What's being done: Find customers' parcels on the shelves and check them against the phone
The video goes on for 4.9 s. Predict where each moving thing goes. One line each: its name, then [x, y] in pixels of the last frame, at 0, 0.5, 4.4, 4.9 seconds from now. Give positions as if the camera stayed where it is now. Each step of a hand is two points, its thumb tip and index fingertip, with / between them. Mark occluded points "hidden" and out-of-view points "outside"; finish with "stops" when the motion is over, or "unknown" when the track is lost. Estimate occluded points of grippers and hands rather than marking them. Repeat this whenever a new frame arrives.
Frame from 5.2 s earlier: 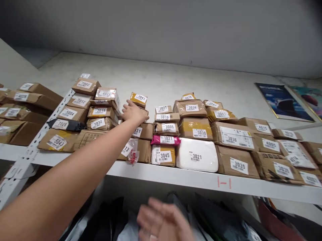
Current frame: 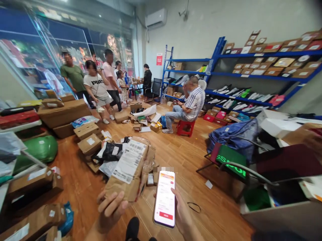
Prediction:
smartphone: [165, 198] [157, 178] [173, 102] [157, 95]
long brown cardboard parcel: [129, 169] [122, 155] hidden hidden
left hand: [124, 196]/[123, 205] [113, 179]/[116, 187] unknown
right hand: [170, 186]/[164, 183] [168, 179]/[159, 166] [174, 101]/[172, 102] [157, 91]/[156, 94]

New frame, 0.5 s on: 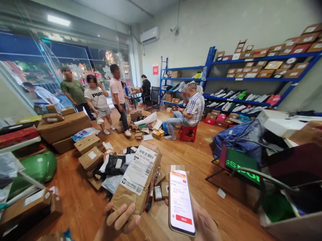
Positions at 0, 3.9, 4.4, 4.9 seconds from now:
smartphone: [181, 202] [176, 110] [158, 103] [149, 100]
right hand: [196, 204]/[178, 185] [177, 108]/[175, 109] [158, 100]/[157, 102] [149, 98]/[148, 99]

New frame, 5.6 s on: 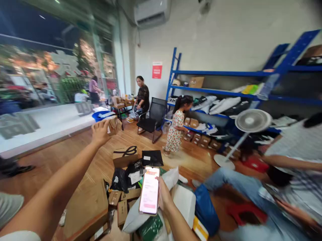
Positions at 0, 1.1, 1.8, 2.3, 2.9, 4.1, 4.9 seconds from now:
smartphone: [150, 190] [120, 164] [126, 162] [125, 163] [127, 167] outside outside
long brown cardboard parcel: [110, 125] [120, 114] [126, 114] [117, 104] hidden hidden hidden
left hand: [111, 137]/[112, 123] [119, 121]/[124, 113] [125, 118]/[129, 112] [130, 126]/[129, 127] [114, 179]/[128, 163] outside/[145, 239] outside
right hand: [156, 180]/[152, 183] [127, 150]/[126, 155] [138, 151]/[130, 153] [134, 151]/[132, 156] [130, 164]/[132, 160] outside outside

